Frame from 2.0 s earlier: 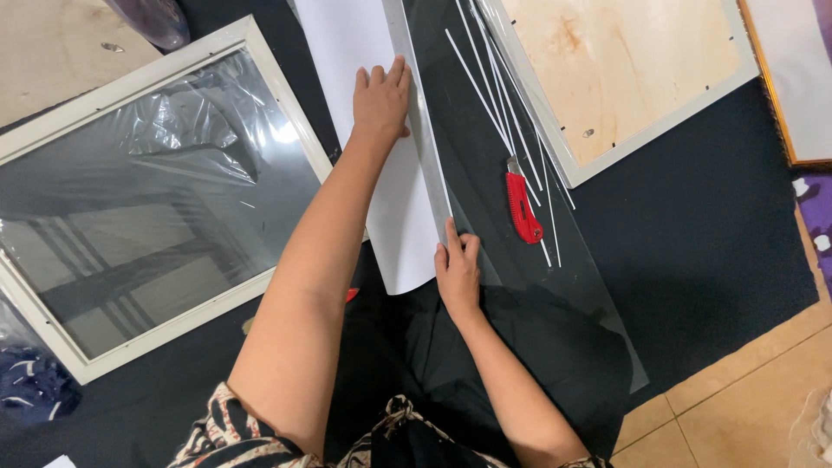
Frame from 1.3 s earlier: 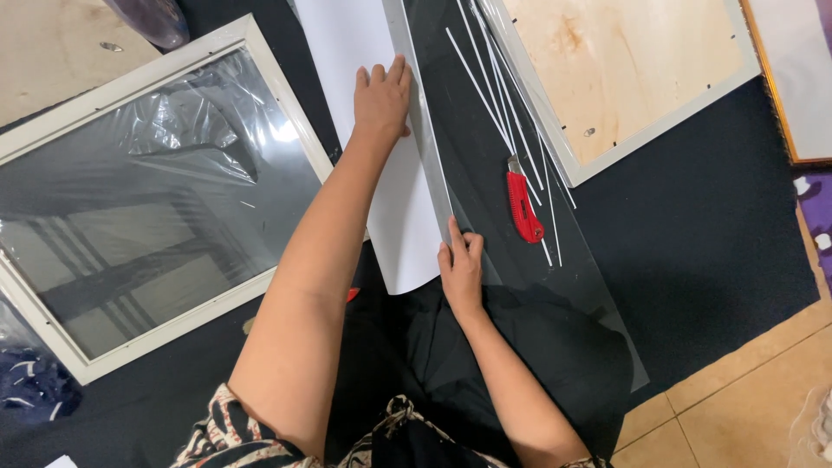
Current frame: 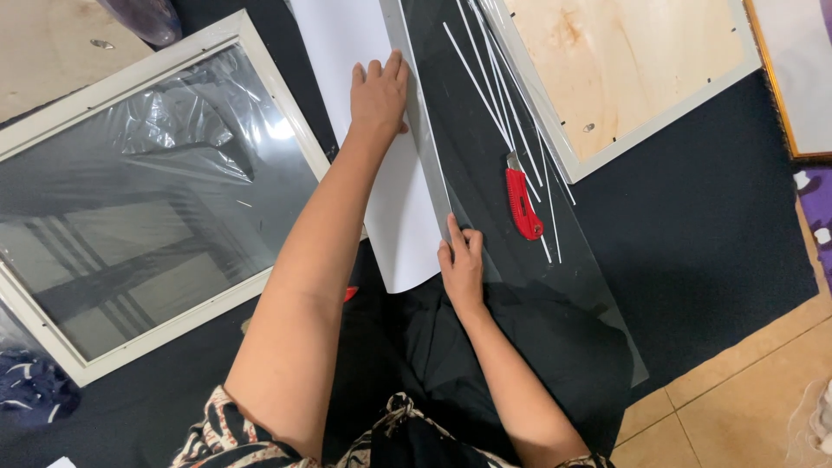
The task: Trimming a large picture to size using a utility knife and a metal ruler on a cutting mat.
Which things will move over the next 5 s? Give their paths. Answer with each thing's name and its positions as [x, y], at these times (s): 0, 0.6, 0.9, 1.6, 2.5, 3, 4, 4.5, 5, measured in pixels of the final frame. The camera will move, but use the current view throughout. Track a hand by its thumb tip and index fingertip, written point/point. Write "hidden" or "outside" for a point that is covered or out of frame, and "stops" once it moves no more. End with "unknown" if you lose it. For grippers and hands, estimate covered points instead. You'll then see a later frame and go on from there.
red utility knife: [521, 200] [521, 200] [521, 200] [521, 200] [521, 200] [521, 200] [517, 188] [481, 131] outside
left hand: [406, 130]/[402, 60] [422, 138]/[406, 62] [422, 139]/[407, 61] [420, 136]/[407, 61] [421, 137]/[407, 63] [411, 101]/[406, 60] [405, 96]/[403, 26] [408, 104]/[398, 17] [403, 91]/[398, 17]
right hand: [445, 243]/[452, 216] [442, 244]/[452, 215] [451, 270]/[453, 243] [453, 284]/[456, 262] [452, 284]/[455, 263] [453, 285]/[456, 262] [502, 202]/[532, 189] [481, 124]/[471, 119] outside

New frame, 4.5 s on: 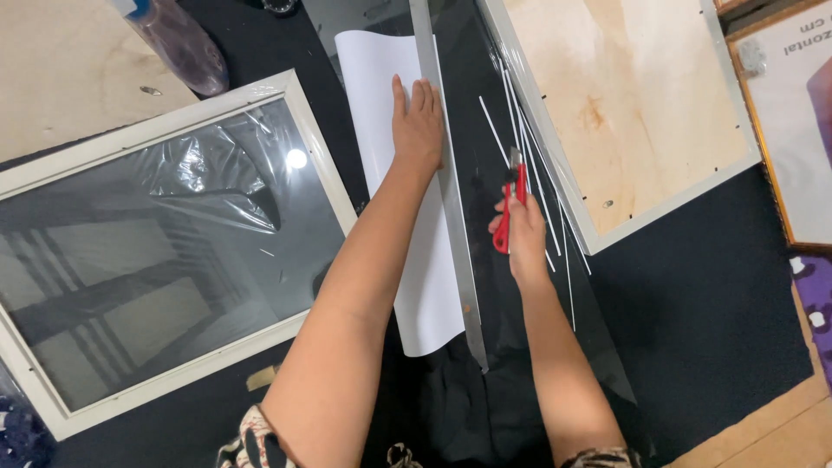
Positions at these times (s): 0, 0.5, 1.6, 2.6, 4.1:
red utility knife: [512, 203] [453, 56] [448, 80] [455, 126] [448, 52]
right hand: [514, 198]/[503, 190] [452, 67]/[459, 46] [449, 91]/[451, 71] [457, 139]/[461, 115] [450, 64]/[454, 47]

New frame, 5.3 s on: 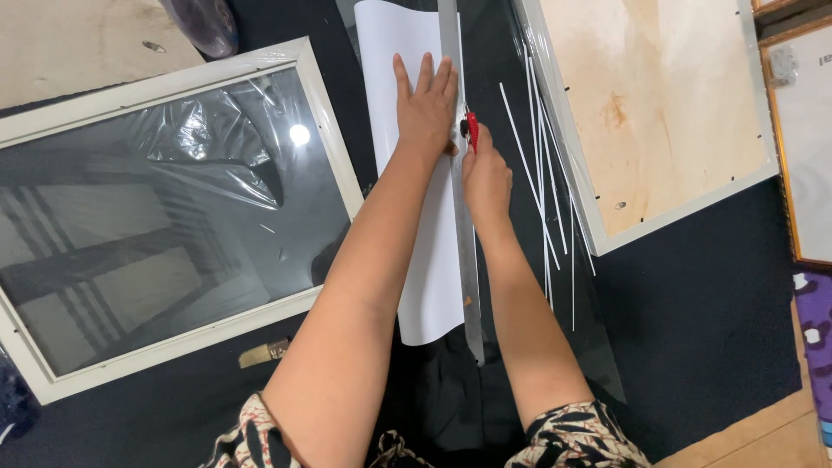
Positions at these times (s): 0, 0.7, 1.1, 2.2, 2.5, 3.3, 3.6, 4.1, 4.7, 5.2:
red utility knife: [472, 135] [477, 36] [468, 42] [473, 157] [474, 155] [474, 177] [473, 179] [477, 195] [479, 219] [477, 219]
left hand: [451, 150]/[455, 68] [449, 145]/[456, 71] [453, 148]/[459, 69] [450, 118]/[458, 78] [452, 129]/[460, 117] [448, 158]/[464, 122] [446, 165]/[462, 123] [444, 170]/[464, 122] [454, 189]/[461, 146] [463, 236]/[466, 171]
right hand: [471, 149]/[478, 125] [475, 48]/[482, 28] [469, 56]/[473, 37] [472, 174]/[481, 147] [471, 170]/[481, 145] [472, 193]/[480, 169] [472, 195]/[480, 171] [475, 212]/[480, 188] [477, 237]/[484, 212] [475, 235]/[483, 211]

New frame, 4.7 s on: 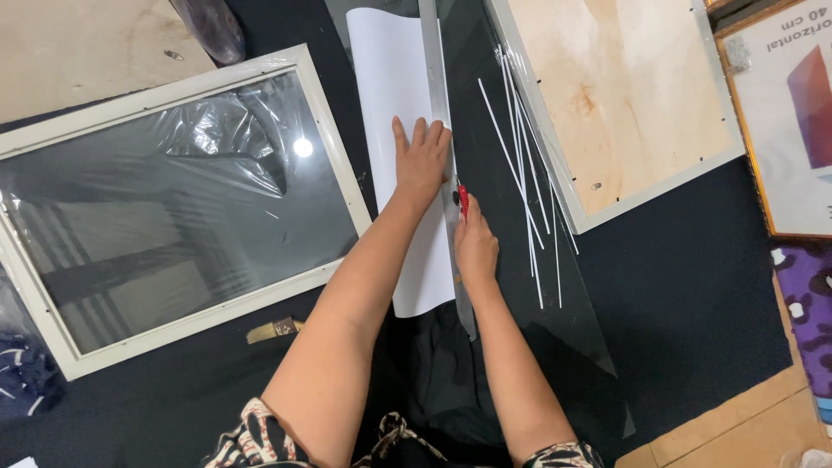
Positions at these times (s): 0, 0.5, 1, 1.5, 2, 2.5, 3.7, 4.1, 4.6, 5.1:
red utility knife: [463, 204] [462, 204] [463, 217] [466, 239] [469, 263] [469, 265] [472, 281] [473, 301] stops
left hand: [439, 177]/[444, 137] [449, 220]/[449, 159] [436, 197]/[450, 157] [448, 219]/[449, 158] [448, 220]/[447, 162] [445, 221]/[449, 187] [449, 246]/[449, 190] [447, 245]/[449, 194] [459, 267]/[453, 220] [459, 267]/[454, 216]
right hand: [462, 220]/[468, 197] [460, 218]/[467, 197] [462, 231]/[468, 208] [465, 250]/[471, 228] [468, 275]/[475, 254] [468, 278]/[474, 256] [469, 296]/[476, 274] [471, 313]/[478, 291] stops

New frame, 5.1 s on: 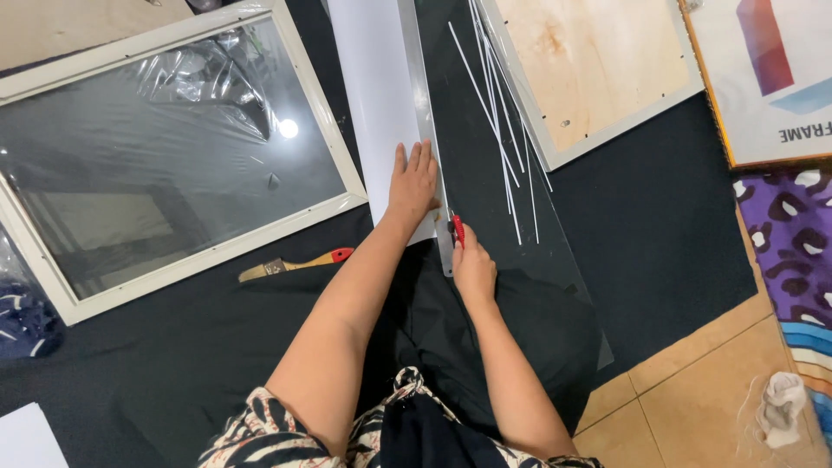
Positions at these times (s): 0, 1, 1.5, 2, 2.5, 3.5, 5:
red utility knife: [458, 233] [443, 144] [446, 173] [452, 214] [457, 245] [460, 264] [451, 205]
left hand: [441, 205]/[433, 156] [439, 204]/[432, 157] [432, 181]/[432, 156] [436, 191]/[431, 156] [438, 205]/[432, 158] [439, 204]/[432, 157] [428, 180]/[431, 159]
right hand: [458, 244]/[462, 227] [441, 153]/[445, 131] [444, 183]/[448, 163] [452, 227]/[456, 207] [456, 255]/[460, 236] [461, 277]/[465, 258] [452, 217]/[455, 195]

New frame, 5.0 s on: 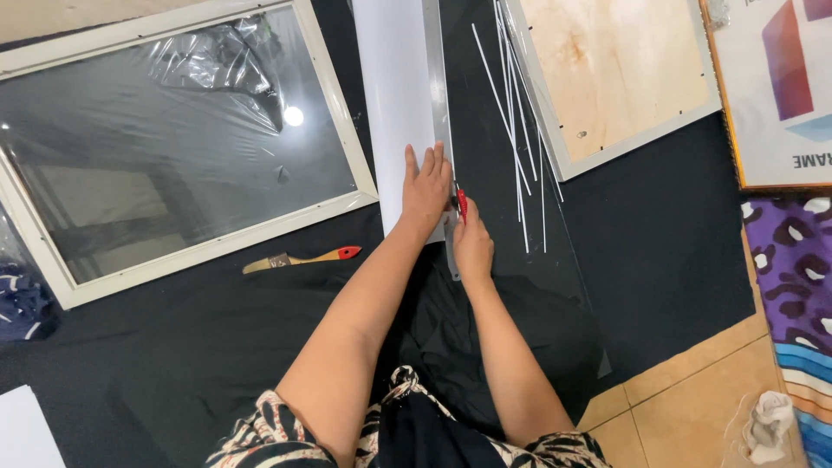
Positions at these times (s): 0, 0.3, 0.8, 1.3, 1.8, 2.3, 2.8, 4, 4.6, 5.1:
red utility knife: [462, 208] [464, 241] [466, 257] [468, 267] [466, 197] [460, 186] [463, 212] [489, 187] [476, 171] [491, 132]
left hand: [441, 182]/[445, 161] [441, 190]/[446, 160] [445, 203]/[446, 160] [449, 210]/[446, 161] [448, 190]/[445, 162] [444, 181]/[446, 161] [441, 185]/[446, 161] [446, 199]/[444, 161] [438, 126]/[442, 114] [440, 143]/[441, 81]
right hand: [462, 220]/[465, 199] [463, 252]/[468, 231] [466, 270]/[470, 251] [467, 283]/[471, 263] [461, 202]/[467, 181] [457, 193]/[463, 171] [462, 224]/[465, 203] [461, 206]/[497, 178] [454, 193]/[484, 164] [467, 145]/[500, 123]

